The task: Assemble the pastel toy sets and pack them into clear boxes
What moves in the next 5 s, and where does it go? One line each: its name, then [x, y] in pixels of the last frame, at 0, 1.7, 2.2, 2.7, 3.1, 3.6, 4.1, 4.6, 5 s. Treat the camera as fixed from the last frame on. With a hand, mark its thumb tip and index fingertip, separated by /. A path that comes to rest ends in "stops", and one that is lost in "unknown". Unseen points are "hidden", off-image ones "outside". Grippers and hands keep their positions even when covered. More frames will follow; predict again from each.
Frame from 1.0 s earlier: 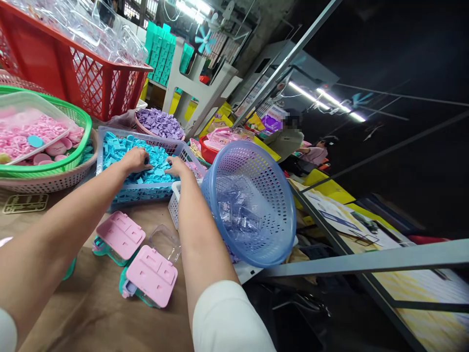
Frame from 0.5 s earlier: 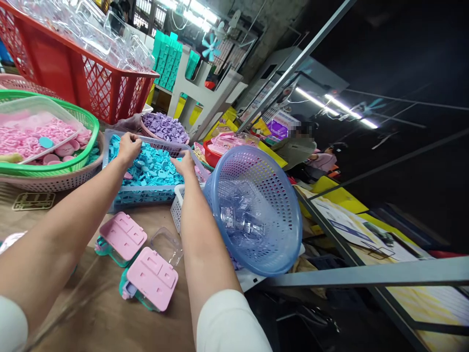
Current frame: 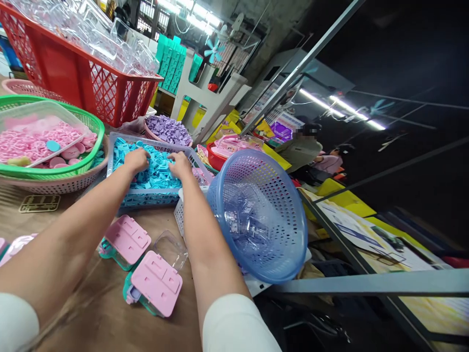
pink and teal toy house: [155, 285] [155, 285] [155, 285] [155, 285] [155, 285] [155, 285] [161, 313] [156, 320] [158, 319]
small blue plastic piece: hidden hidden hidden hidden [188, 324] [200, 348] [165, 278] [165, 289] [168, 289]
right hand: [169, 166]/[165, 161] [161, 164]/[167, 165] [154, 153]/[157, 158] [159, 145]/[165, 155] [166, 343]/[173, 307] outside/[193, 330] [165, 285]/[166, 286] [156, 294]/[162, 295] [168, 291]/[163, 293]

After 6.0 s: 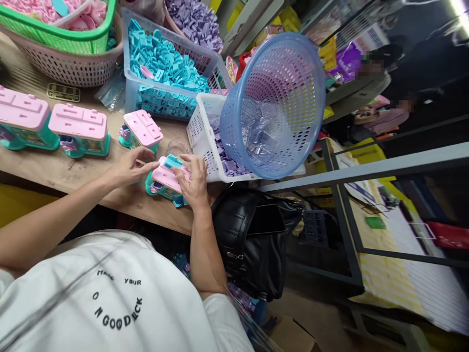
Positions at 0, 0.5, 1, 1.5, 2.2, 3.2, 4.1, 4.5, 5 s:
small blue plastic piece: hidden [151, 128] [148, 116] [148, 122] [146, 118] stops
small blue plastic piece: hidden hidden hidden hidden [190, 195] [65, 112] [53, 104] stops
small blue plastic piece: hidden hidden hidden hidden hidden hidden hidden [155, 204] outside
left hand: [160, 166]/[154, 160] [154, 145]/[151, 120] [156, 142]/[139, 120] [153, 112]/[150, 123] [184, 204]/[189, 202] [65, 111]/[59, 106] [117, 188]/[120, 181] [153, 216]/[159, 204] outside
right hand: [174, 165]/[177, 157] [146, 127]/[148, 117] [143, 120]/[142, 115] [149, 119]/[145, 119] [188, 196]/[189, 190] [65, 114]/[65, 112] [164, 202]/[166, 196] [155, 214]/[151, 208] outside

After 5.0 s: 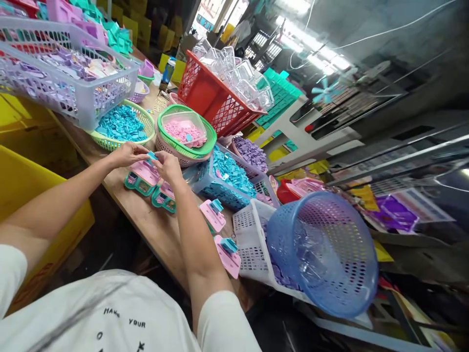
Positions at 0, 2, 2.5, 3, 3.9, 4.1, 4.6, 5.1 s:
round blue perforated basket: [322, 252] [330, 203] [261, 143] [266, 151] stops
left hand: [153, 160]/[151, 157] [296, 196]/[286, 191] [273, 171]/[264, 165] [291, 252]/[291, 252] [287, 241]/[282, 237] [303, 238]/[296, 235] [310, 223]/[305, 228] [282, 244]/[279, 242]
right hand: [152, 161]/[152, 157] [324, 241]/[330, 228] [292, 259]/[293, 252] [314, 256]/[306, 248] [291, 247]/[293, 251] [304, 243]/[297, 242] [307, 244]/[297, 239] [288, 254]/[281, 242]

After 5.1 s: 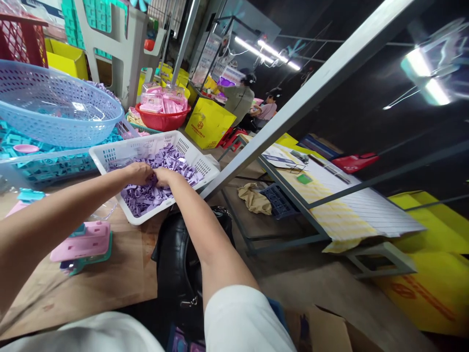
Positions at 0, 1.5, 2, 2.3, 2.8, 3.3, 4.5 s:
small purple plastic piece: hidden hidden hidden hidden [83, 296] [98, 258] [110, 221]
left hand: [148, 183]/[147, 182] [157, 181]/[161, 177] [158, 176]/[159, 176] [151, 164]/[151, 160] [77, 304]/[82, 303] [89, 270]/[97, 267] [99, 224]/[115, 209]
right hand: [158, 186]/[149, 181] [161, 181]/[164, 175] [162, 183]/[162, 178] [154, 167]/[158, 169] [129, 274]/[130, 263] [91, 270]/[90, 255] [104, 226]/[110, 209]

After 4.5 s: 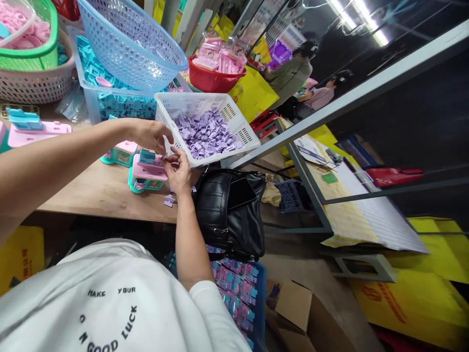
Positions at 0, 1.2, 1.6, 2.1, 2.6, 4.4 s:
small purple plastic piece: [166, 157] [164, 159] [160, 166] stops
small purple plastic piece: [169, 199] [169, 199] [170, 200] [147, 119] [136, 134] [131, 142]
small purple plastic piece: hidden hidden [176, 187] hidden hidden [141, 197]
left hand: [164, 155]/[171, 149] [159, 156]/[162, 156] [130, 109]/[128, 109] [144, 115]/[141, 129] [132, 130]/[137, 134] [134, 198]/[134, 199]
right hand: [163, 159]/[167, 148] [166, 156]/[164, 155] [172, 201]/[168, 199] [147, 122]/[147, 105] [132, 135]/[136, 141] [139, 203]/[136, 191]

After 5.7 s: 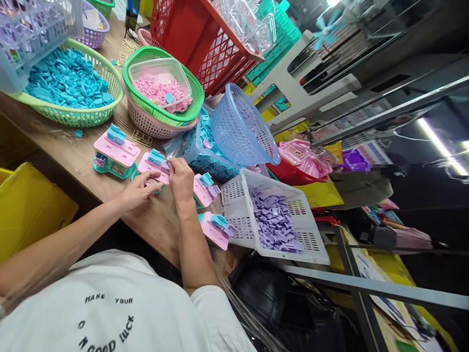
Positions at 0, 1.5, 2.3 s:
left hand: [168, 184]/[163, 176] [119, 162]/[124, 151] [125, 162]/[132, 147]
right hand: [169, 161]/[164, 162] [130, 140]/[128, 143] [129, 140]/[128, 144]

